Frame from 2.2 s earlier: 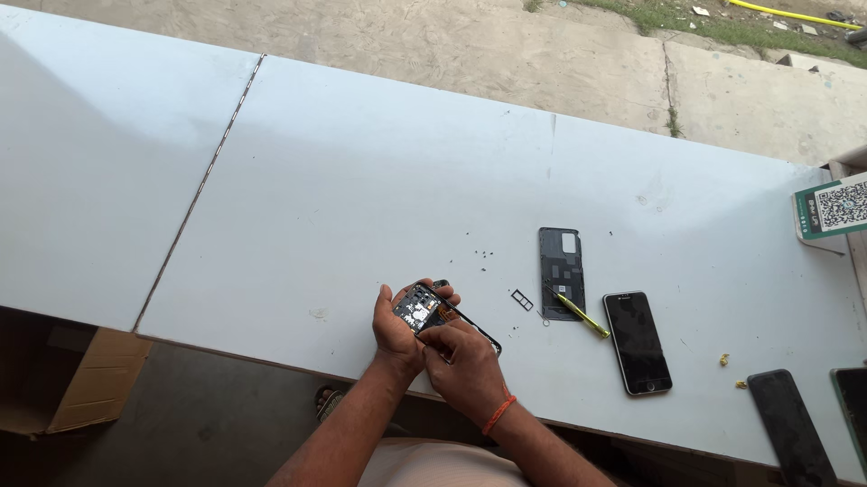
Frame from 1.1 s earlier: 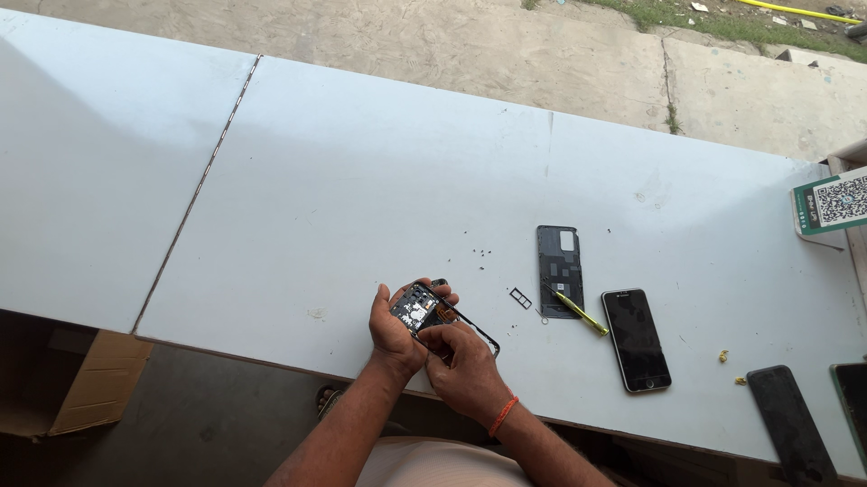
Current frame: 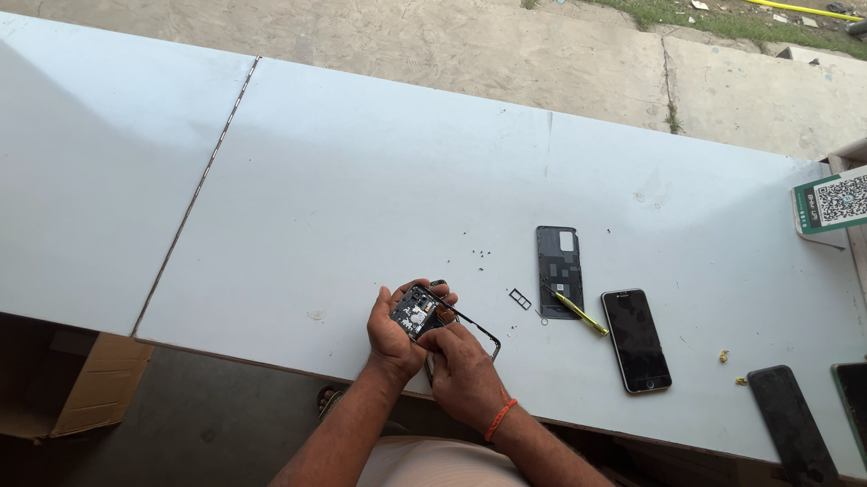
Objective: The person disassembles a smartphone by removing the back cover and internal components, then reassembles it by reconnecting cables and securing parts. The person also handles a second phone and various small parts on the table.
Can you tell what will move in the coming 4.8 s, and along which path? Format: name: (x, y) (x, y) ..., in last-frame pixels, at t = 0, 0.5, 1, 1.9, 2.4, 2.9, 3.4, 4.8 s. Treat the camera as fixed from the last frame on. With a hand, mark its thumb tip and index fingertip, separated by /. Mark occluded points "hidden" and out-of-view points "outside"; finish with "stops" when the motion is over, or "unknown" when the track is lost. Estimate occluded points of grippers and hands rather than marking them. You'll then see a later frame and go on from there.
black plastic phone midframe: (439, 326) (444, 322) (444, 321) (427, 314) (370, 297) (371, 303) (385, 313) (416, 328)
opened phone body with exposed battery: (440, 329) (440, 329) (440, 329) (440, 329) (435, 332) (445, 331) (460, 338) (465, 346)
left hand: (381, 290)/(423, 284) (390, 282)/(423, 277) (389, 284)/(422, 277) (370, 278)/(403, 267) (306, 276)/(335, 255) (307, 286)/(336, 263) (328, 291)/(357, 272) (361, 294)/(394, 281)
right hand: (437, 355)/(424, 348) (443, 350)/(430, 342) (440, 358)/(431, 341) (499, 358)/(497, 345) (417, 362)/(459, 304) (428, 358)/(467, 320) (464, 303)/(471, 318) (475, 301)/(474, 320)

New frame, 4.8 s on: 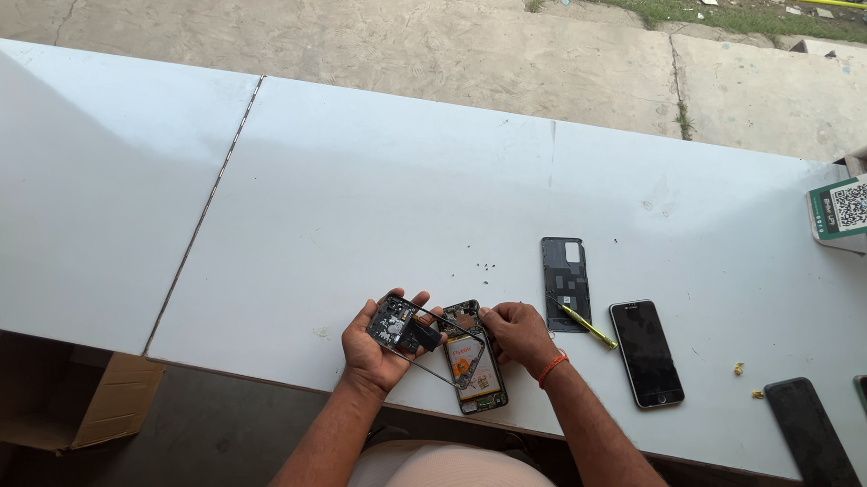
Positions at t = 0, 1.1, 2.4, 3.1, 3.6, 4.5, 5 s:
black plastic phone midframe: (424, 338) (427, 339) (429, 339) (428, 339) (424, 341) (428, 337) (446, 349)
opened phone body with exposed battery: (473, 357) (477, 357) (483, 357) (483, 347) (488, 345) (515, 318) (485, 329)
left hand: (369, 305)/(401, 292) (372, 303)/(405, 292) (372, 304)/(406, 293) (372, 303)/(405, 293) (370, 304)/(403, 295) (372, 302)/(406, 292) (394, 305)/(432, 296)
right hand: (483, 310)/(483, 329) (475, 310)/(478, 323) (481, 319)/(482, 320) (488, 343)/(496, 297) (497, 348)/(503, 332) (529, 328)/(529, 310) (496, 339)/(495, 319)

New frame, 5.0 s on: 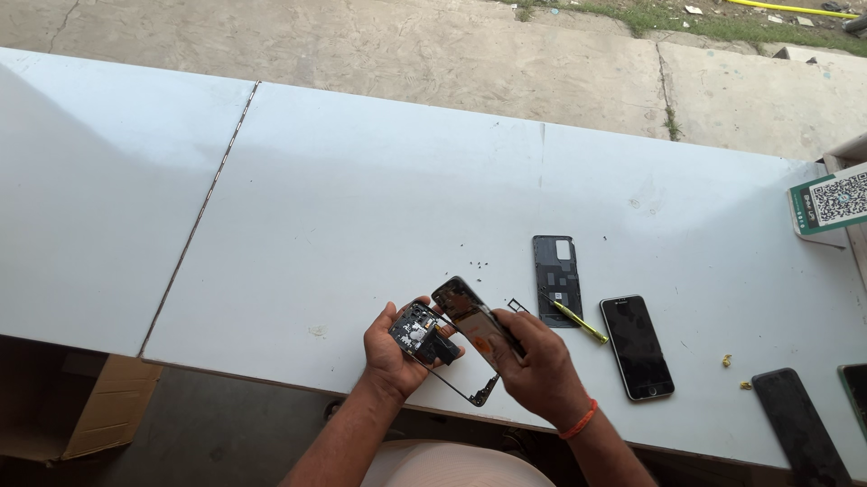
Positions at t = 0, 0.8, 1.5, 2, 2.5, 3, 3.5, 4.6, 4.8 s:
opened phone body with exposed battery: (480, 329) (466, 342) (459, 341) stops
left hand: (390, 307)/(427, 298) (393, 313)/(432, 303) (395, 313)/(432, 302) (398, 311)/(433, 300) (406, 306)/(439, 299) (409, 306)/(438, 298) (414, 308)/(440, 295) stops
right hand: (490, 339)/(489, 319) (475, 353)/(463, 327) (471, 357)/(458, 332) (462, 365)/(452, 340) stops

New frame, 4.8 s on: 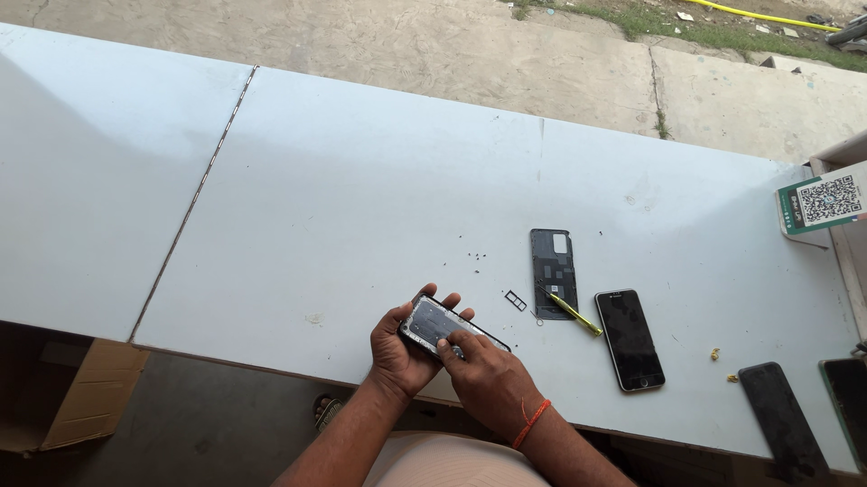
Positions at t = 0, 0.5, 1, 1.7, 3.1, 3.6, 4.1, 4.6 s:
black plastic phone midframe: (451, 342) (448, 343) (446, 341) (448, 342) (428, 351) (437, 344) (440, 340) (445, 344)
opened phone body with exposed battery: (452, 338) (448, 340) (447, 339) (450, 341) (428, 352) (437, 346) stops
left hand: (411, 303)/(431, 287) (405, 310)/(427, 288) (402, 309)/(425, 288) (409, 328)/(425, 290) (381, 331)/(396, 300) (397, 301)/(405, 296) (403, 295)/(411, 289) (411, 296)/(420, 290)
right hand: (458, 363)/(445, 339) (452, 367)/(440, 342) (449, 364)/(436, 339) (454, 374)/(437, 340) (468, 385)/(464, 369) (482, 365)/(475, 357) (455, 334)/(451, 330) (452, 333)/(452, 329)

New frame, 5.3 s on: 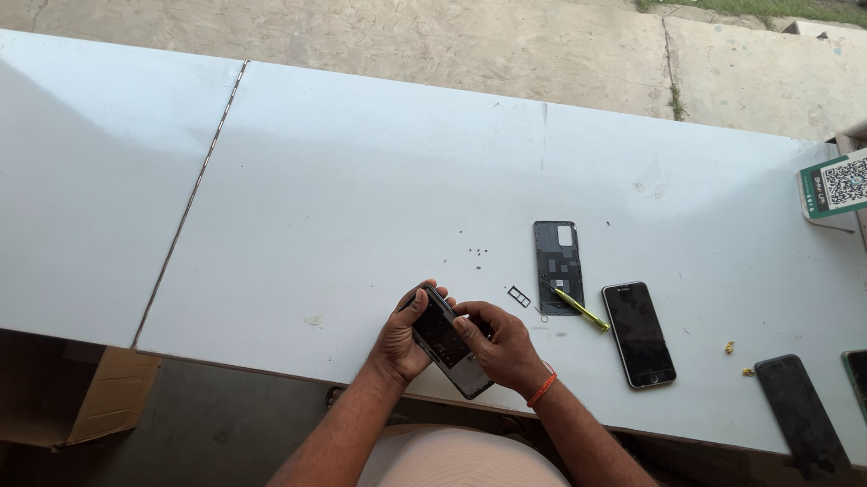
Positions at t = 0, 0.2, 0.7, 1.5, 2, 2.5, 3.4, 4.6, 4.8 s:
black plastic phone midframe: (452, 341) (453, 345) (456, 340) (459, 325) (458, 307) (472, 298) (461, 301) (470, 311) (472, 315)
opened phone body with exposed battery: (451, 342) (451, 347) (455, 341) (458, 326) (458, 307) (472, 298) (461, 301) (470, 311) (472, 315)
left hand: (422, 290)/(431, 284) (426, 295)/(436, 289) (423, 289)/(432, 284) (434, 279)/(433, 279) (432, 269)/(423, 268) (423, 260)/(434, 271) (408, 271)/(438, 274) (422, 286)/(452, 293) (425, 291)/(454, 297)
right hand: (459, 324)/(454, 315) (459, 328)/(456, 318) (478, 338)/(473, 342) (479, 327)/(476, 341) (508, 332)/(479, 321) (495, 331)/(492, 332) (482, 338)/(480, 336) (453, 356)/(458, 359) (454, 357)/(456, 360)

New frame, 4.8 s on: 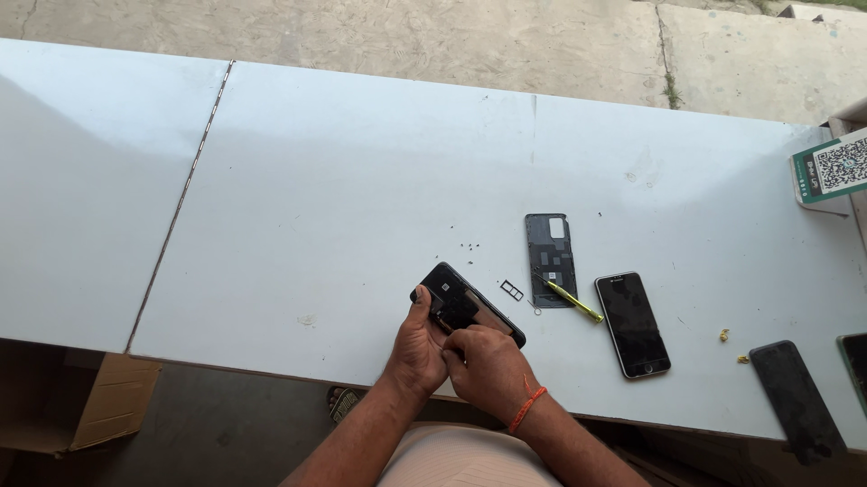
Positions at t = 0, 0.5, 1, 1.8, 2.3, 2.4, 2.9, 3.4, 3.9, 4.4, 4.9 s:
black plastic phone midframe: (467, 311) (451, 328) (459, 328) (452, 340) (454, 343) (453, 343) (457, 350) (457, 347) (457, 348) (457, 350) (454, 356)
opened phone body with exposed battery: (467, 311) (451, 328) (459, 328) (452, 341) (454, 344) (453, 345) (456, 351) (456, 349) (457, 350) (457, 352) (454, 357)
left hand: (419, 289)/(449, 294) (441, 305)/(437, 300) (449, 307)/(448, 305) (440, 330)/(439, 313) (445, 334)/(441, 322) (445, 335)/(441, 324) (445, 343)/(443, 330) (446, 342)/(442, 330) (441, 342)/(438, 330) (440, 343)/(437, 328) (441, 353)/(439, 335)
right hand: (450, 354)/(452, 357) (491, 332)/(497, 331) (484, 320)/(492, 316) (485, 341)/(480, 332) (479, 342)/(477, 338) (477, 345)/(474, 341) (476, 355)/(472, 350) (474, 360)/(468, 341) (468, 367)/(465, 342) (477, 357)/(476, 350) (474, 359)/(479, 363)

